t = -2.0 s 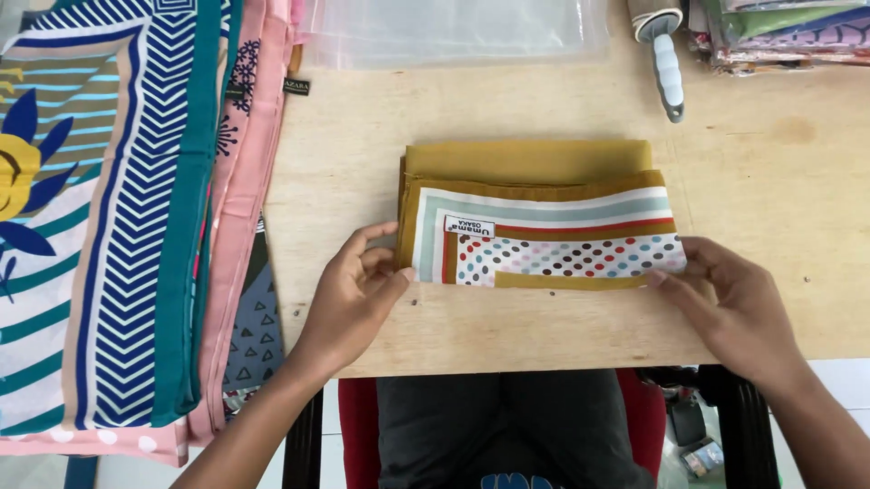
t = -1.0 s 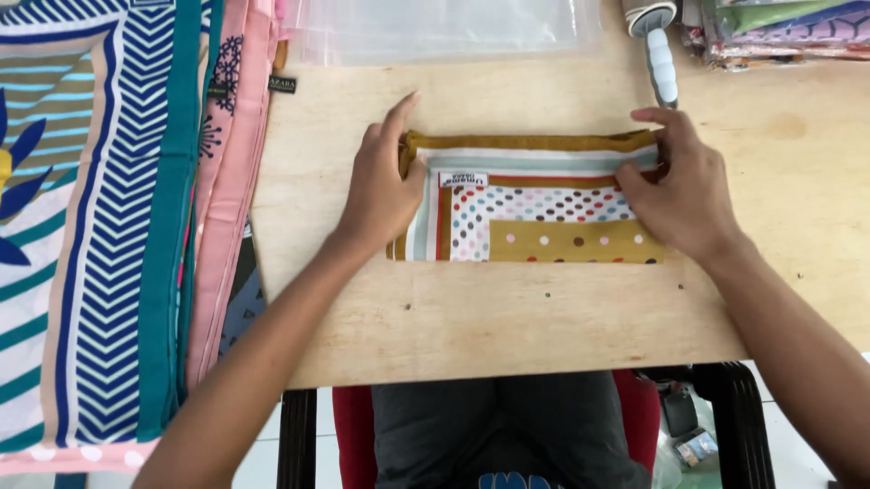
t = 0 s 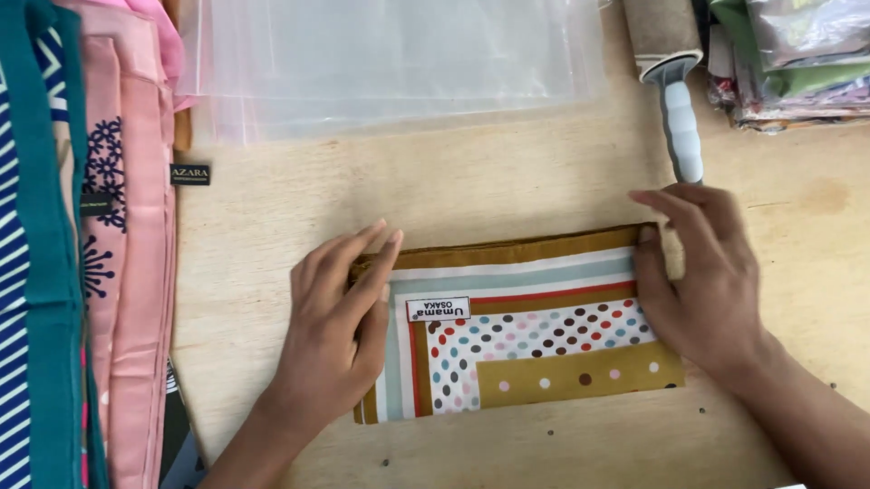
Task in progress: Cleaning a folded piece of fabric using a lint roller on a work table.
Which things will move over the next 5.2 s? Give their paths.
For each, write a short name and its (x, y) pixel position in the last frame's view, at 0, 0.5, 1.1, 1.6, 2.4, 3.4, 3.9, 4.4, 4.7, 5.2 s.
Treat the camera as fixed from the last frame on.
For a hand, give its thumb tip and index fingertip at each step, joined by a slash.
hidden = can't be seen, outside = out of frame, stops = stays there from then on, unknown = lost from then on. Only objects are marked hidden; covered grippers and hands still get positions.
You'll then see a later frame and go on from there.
lint roller: (667, 57) (667, 57) (667, 57) (657, 72) (549, 206) (556, 212) (584, 396) (658, 343) (723, 305) (631, 351)
left hand: (382, 294)/(402, 242) (439, 335)/(452, 258) (405, 332)/(417, 267) (450, 416)/(476, 349) (450, 405)/(453, 300) (464, 377)/(462, 285) (484, 398)/(484, 305) (484, 403)/(487, 308) stops
right hand: (658, 231)/(642, 194) (591, 295)/(565, 229) (627, 289)/(616, 263) (685, 194)/(700, 132) (655, 358)/(644, 346) (673, 358)/(660, 324) outside (706, 446)/(729, 411) (743, 415)/(770, 380) (693, 454)/(705, 416)

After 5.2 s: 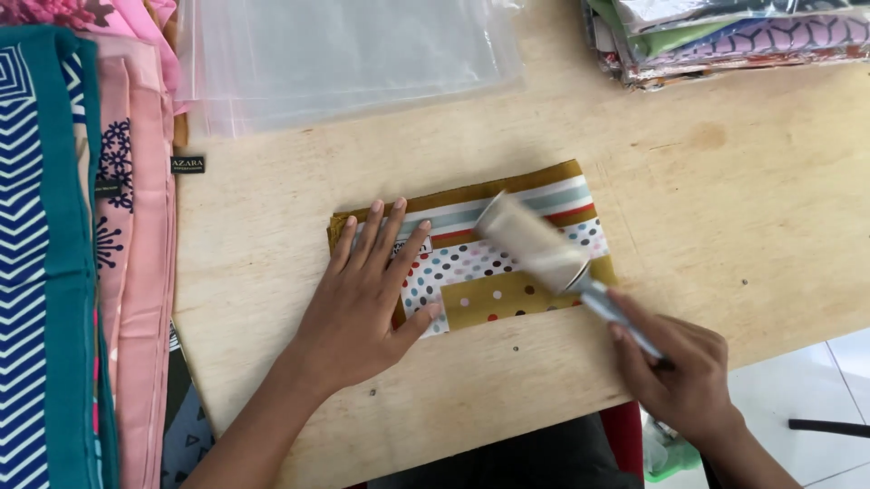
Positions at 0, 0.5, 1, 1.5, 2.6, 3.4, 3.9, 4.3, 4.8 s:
lint roller: (568, 272) (653, 219) (602, 231) (621, 224) (617, 228) (569, 260) (580, 244) (560, 261) (584, 235)
right hand: (617, 329)/(617, 291) (673, 301)/(701, 262) (634, 311)/(651, 267) (641, 311)/(658, 265) (656, 297)/(666, 263) (623, 315)/(622, 280) (627, 308)/(629, 280) (611, 318)/(615, 273) (641, 314)/(618, 288)

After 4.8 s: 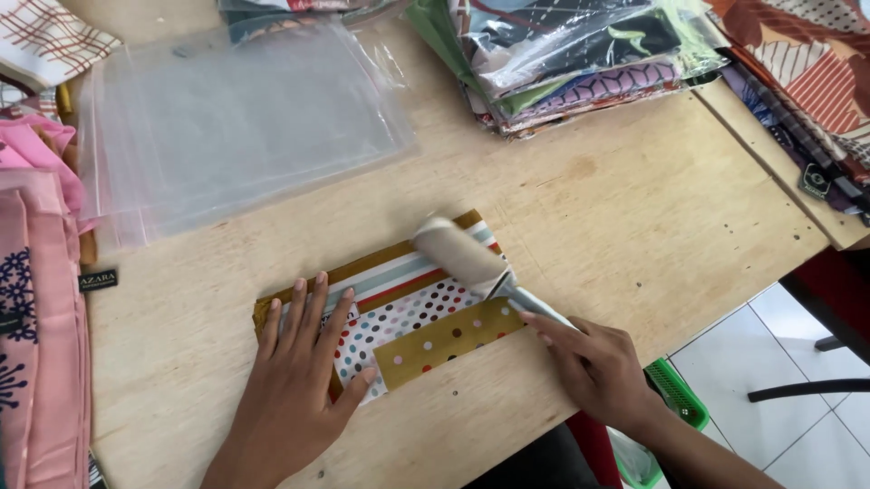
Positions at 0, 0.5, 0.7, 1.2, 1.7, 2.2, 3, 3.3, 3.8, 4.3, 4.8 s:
lint roller: (493, 278) (508, 270) (525, 301) (355, 387) (291, 416) (293, 382) (353, 427) (198, 464) (419, 311) (392, 309) (489, 282)
left hand: (375, 367)/(350, 287) (376, 369)/(353, 297) (372, 365)/(360, 329) (403, 449)/(409, 443) (296, 487)/(258, 473) (305, 441)/(272, 446) outside outside (449, 414)/(429, 387) (331, 334)/(306, 269) (336, 334)/(309, 266)
right hand: (557, 339)/(530, 320) (561, 340)/(539, 317) (593, 359)/(618, 313) (506, 441)/(468, 399) (400, 253)/(425, 251) (397, 253)/(420, 251) (398, 251)/(423, 255) (396, 246)/(415, 249) (412, 345)/(400, 349) (397, 416)/(389, 356) (400, 388)/(422, 368)

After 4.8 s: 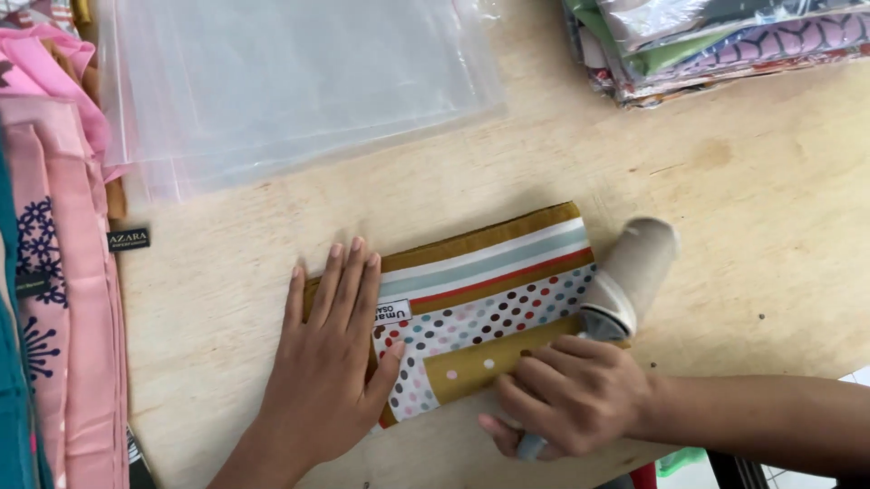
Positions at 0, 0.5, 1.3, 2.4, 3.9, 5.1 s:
lint roller: (609, 312) (589, 349) (582, 340) (537, 299) (547, 349) (561, 384)
right hand: (486, 430)/(508, 402) (491, 455)/(537, 462) (480, 451)/(537, 459) (471, 402)/(516, 405) (581, 452)/(578, 442) (587, 464)/(587, 458)

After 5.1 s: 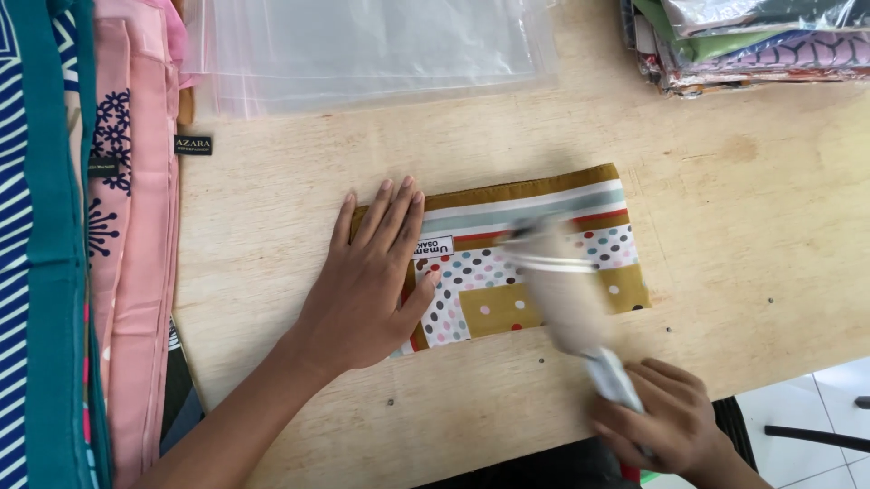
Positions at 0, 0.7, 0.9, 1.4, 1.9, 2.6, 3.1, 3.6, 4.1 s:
lint roller: (582, 337) (653, 266) (664, 296) (632, 289) (570, 308) (591, 308) (625, 268) (703, 270) (664, 281)
right hand: (601, 409)/(600, 405) (641, 354)/(630, 361) (666, 400)/(639, 393) (649, 394)/(627, 385) (619, 399)/(602, 385) (624, 401)/(614, 388) (659, 361)/(632, 359) (715, 376)/(678, 363) (670, 394)/(647, 378)

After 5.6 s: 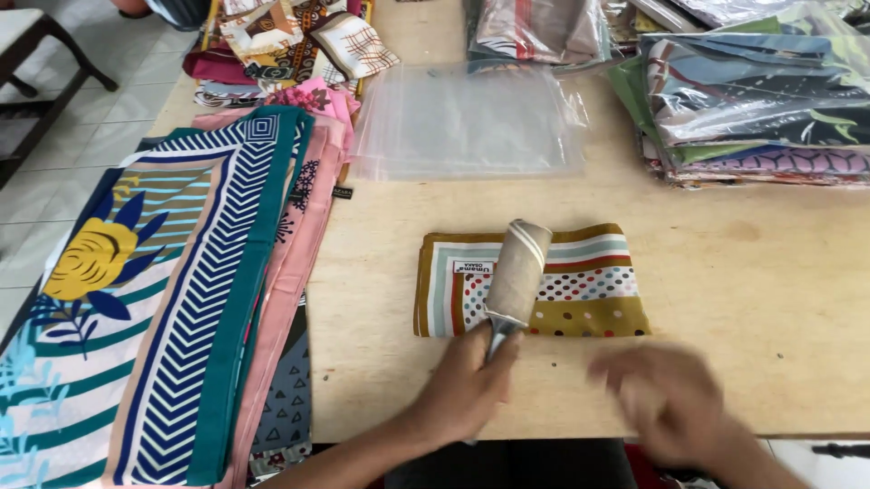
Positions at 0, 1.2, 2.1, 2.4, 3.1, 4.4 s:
lint roller: (507, 315) (591, 196) (613, 122) stops
left hand: (521, 348)/(521, 362) (603, 218)/(614, 229) (462, 237)/(465, 229) (463, 240)/(460, 232) (467, 252)/(459, 240) (462, 255)/(456, 249)
right hand: (607, 384)/(583, 361) (586, 289)/(582, 283) (619, 176)/(631, 185) (609, 176)/(630, 149) (618, 172)/(615, 160) (612, 183)/(613, 159)

